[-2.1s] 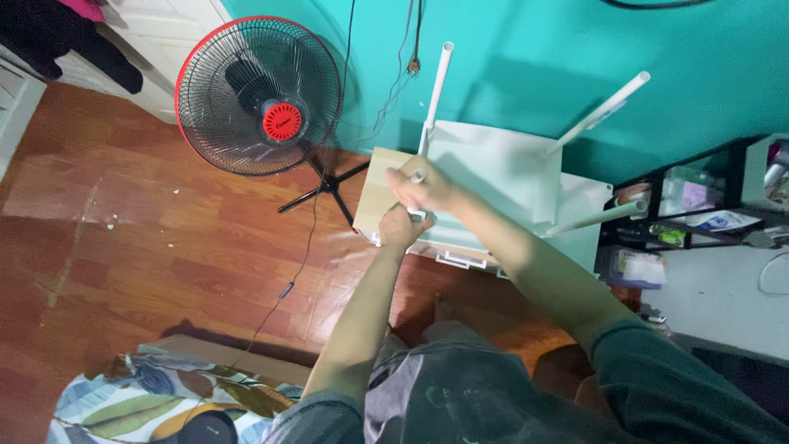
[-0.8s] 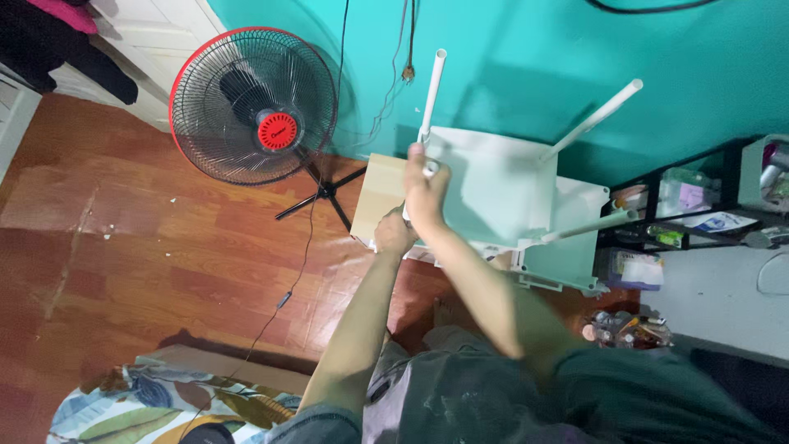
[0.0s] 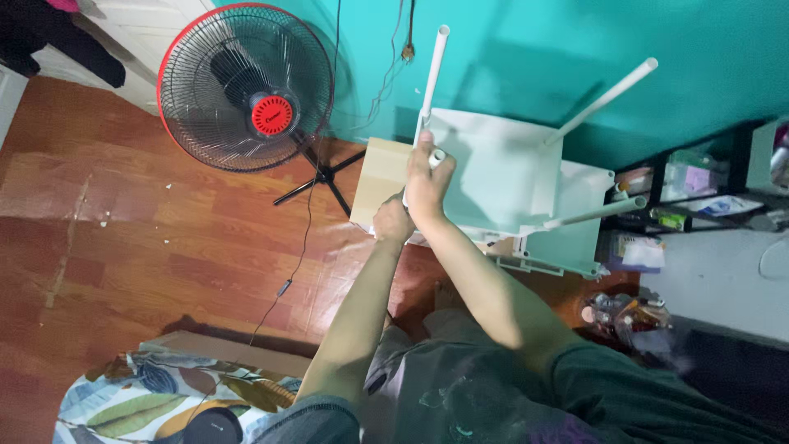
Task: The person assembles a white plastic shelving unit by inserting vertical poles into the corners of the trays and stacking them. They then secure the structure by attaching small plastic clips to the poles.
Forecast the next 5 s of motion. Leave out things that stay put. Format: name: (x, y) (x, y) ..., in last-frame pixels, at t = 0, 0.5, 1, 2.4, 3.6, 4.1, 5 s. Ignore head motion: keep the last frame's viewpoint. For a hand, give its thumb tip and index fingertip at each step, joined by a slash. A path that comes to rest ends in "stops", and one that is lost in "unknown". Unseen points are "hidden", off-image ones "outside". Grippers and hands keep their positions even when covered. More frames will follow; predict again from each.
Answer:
white plastic tray: (568, 223) (568, 223) (568, 223) (568, 223) (568, 223) (568, 223) (575, 202)
white plastic pole: (424, 180) (412, 180) (409, 184) (415, 182) (391, 172) stops
left hand: (416, 206)/(404, 199) (424, 212)/(405, 196) (427, 214)/(405, 202) (427, 211)/(409, 203) (428, 220)/(403, 195) (470, 266)/(464, 257) (519, 241)/(506, 241)
right hand: (424, 136)/(415, 169) (394, 146)/(402, 170) (381, 153)/(402, 180) (389, 156)/(397, 169) (483, 243)/(480, 241) (533, 278)/(528, 278) (592, 259)/(595, 261)

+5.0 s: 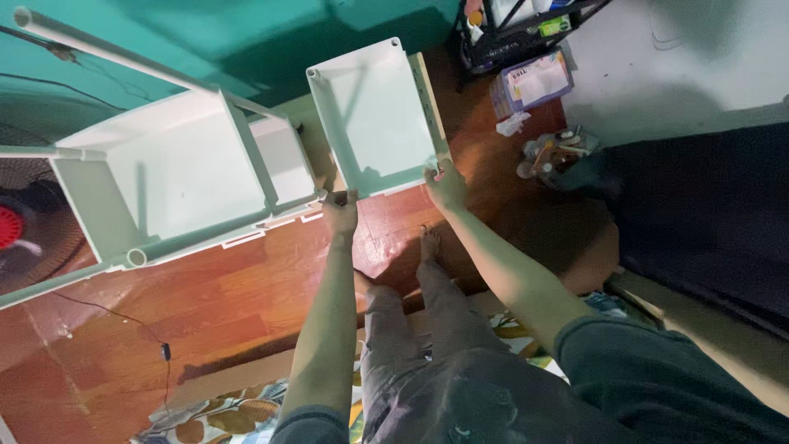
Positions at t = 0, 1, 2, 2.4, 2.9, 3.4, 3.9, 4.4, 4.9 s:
white plastic tray: (375, 120) (357, 201) outside outside outside outside outside outside outside
left hand: (354, 189)/(347, 195) (234, 249)/(214, 232) outside outside outside outside outside outside (51, 321)/outside
right hand: (425, 167)/(434, 166) (458, 176)/(470, 159) (15, 317)/(9, 262) (21, 231)/outside (68, 219)/(39, 140) (84, 251)/(78, 174) (75, 255)/(58, 186) (127, 250)/(78, 181) (227, 200)/(215, 155)

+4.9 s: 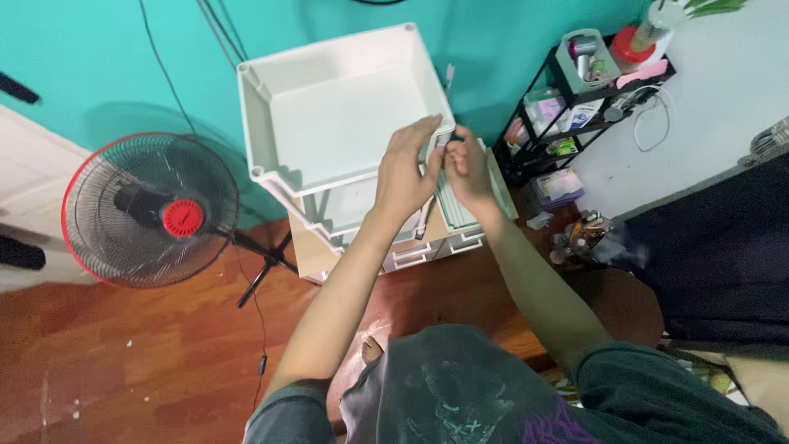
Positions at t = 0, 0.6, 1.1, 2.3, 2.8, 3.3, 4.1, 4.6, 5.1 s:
white plastic tray: (344, 111) (351, 115) (322, 121) (333, 124) (328, 122) (332, 122) (329, 118) (339, 115) (341, 114)
left hand: (437, 150)/(439, 116) (442, 144)/(444, 122) (397, 37)/(406, 0) (406, 47)/(408, 25) (405, 44)/(408, 22) (409, 41)/(408, 21) (427, 21)/(407, 13) (421, 30)/(405, 20) (426, 18)/(414, 6)
right hand: (444, 159)/(448, 129) (452, 143)/(451, 123) (403, 64)/(398, 43) (415, 55)/(403, 61) (419, 56)/(404, 53) (416, 62)/(406, 53) (413, 57)/(407, 60) (412, 62)/(402, 55) (407, 40)/(405, 59)

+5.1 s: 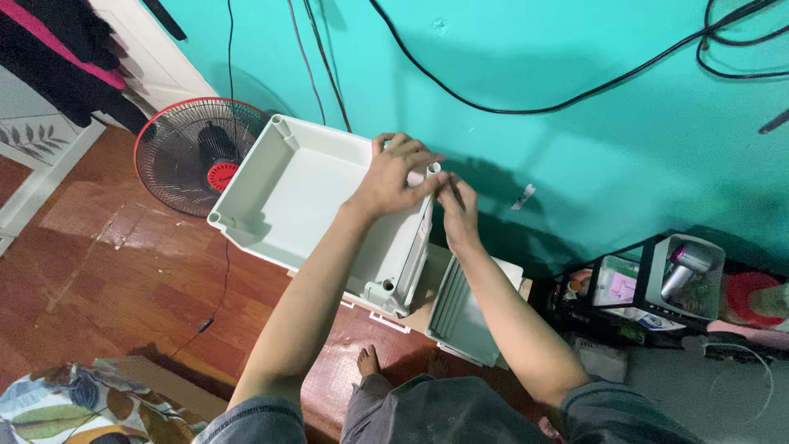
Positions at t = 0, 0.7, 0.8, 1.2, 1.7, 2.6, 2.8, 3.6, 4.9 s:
white plastic tray: (320, 210) (331, 240) (330, 239) (369, 242) (360, 249) (379, 243) (378, 241) (373, 225) (353, 221)
left hand: (438, 181)/(441, 161) (213, 150)/(222, 142) (203, 144)/(210, 134) (271, 165)/(278, 152) (270, 162)/(279, 156) (264, 130)/(303, 149) (262, 133)/(304, 156) (254, 127)/(281, 138) (231, 230)/(241, 205)
right hand: (441, 173)/(432, 186) (268, 208)/(257, 178) (244, 189)/(225, 159) (251, 165)/(233, 138) (252, 164)/(217, 139) (430, 183)/(457, 195) (421, 170)/(431, 173) (451, 158)/(452, 170) (383, 274)/(404, 252)

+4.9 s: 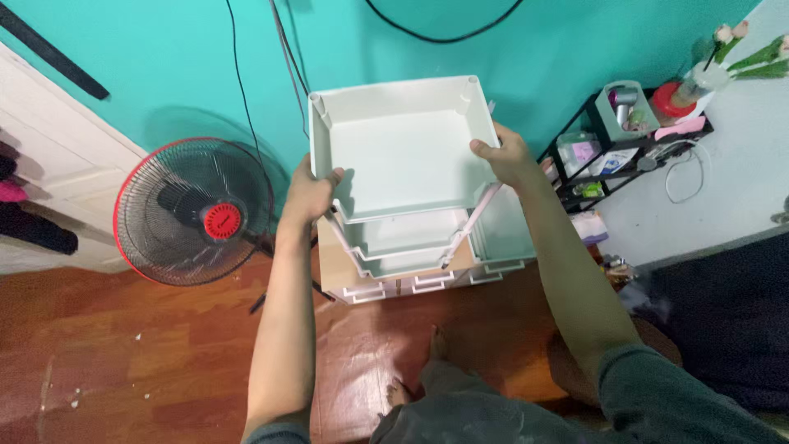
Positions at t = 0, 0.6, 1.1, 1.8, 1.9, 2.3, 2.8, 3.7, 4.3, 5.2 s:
white plastic tray: (404, 148) (394, 138) (394, 138) (394, 138) (394, 138) (394, 138) (394, 138) (394, 138) (377, 132) (381, 136)
white plastic pole: hidden hidden hidden (485, 208) (485, 208) (486, 216) (499, 201) (546, 39) outside outside
left hand: (337, 173)/(325, 159) (303, 225)/(313, 233) (450, 267)/(453, 279) (490, 243)/(494, 246) (490, 239)/(492, 243) (488, 236)/(488, 241) (481, 227)/(484, 243) (485, 76)/(486, 102) (479, 54)/(463, 39) (481, 60)/(470, 53)
right hand: (473, 145)/(474, 128) (511, 197)/(507, 195) (507, 258)/(498, 261) (501, 238)/(500, 238) (495, 240)/(495, 240) (489, 247)/(496, 249) (506, 226)/(508, 230) (519, 72)/(516, 62) (474, 18)/(473, 11) outside

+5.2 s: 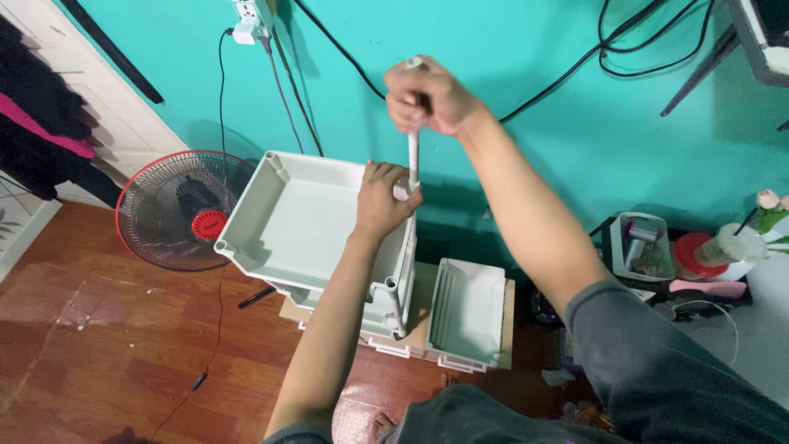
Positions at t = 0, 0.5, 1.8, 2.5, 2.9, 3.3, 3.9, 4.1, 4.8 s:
white plastic tray: (316, 224) (316, 226) (317, 226) (314, 225) (316, 226) (309, 226) (308, 228) (311, 228) (341, 228)
white plastic pole: (414, 126) (419, 129) (420, 134) (416, 127) (414, 125) (417, 127) (410, 136) (412, 125) (428, 186)
left hand: (417, 192)/(409, 180) (419, 191)/(410, 176) (421, 193)/(411, 180) (419, 191)/(409, 177) (418, 193)/(410, 178) (413, 192)/(405, 178) (418, 191)/(405, 179) (416, 191)/(405, 173) (500, 303)/(500, 280)
right hand: (392, 80)/(421, 99) (411, 63)/(431, 92) (430, 52)/(425, 90) (410, 52)/(423, 94) (408, 52)/(408, 94) (428, 48)/(423, 86) (420, 46)/(415, 87) (439, 51)/(407, 68) (494, 275)/(489, 272)

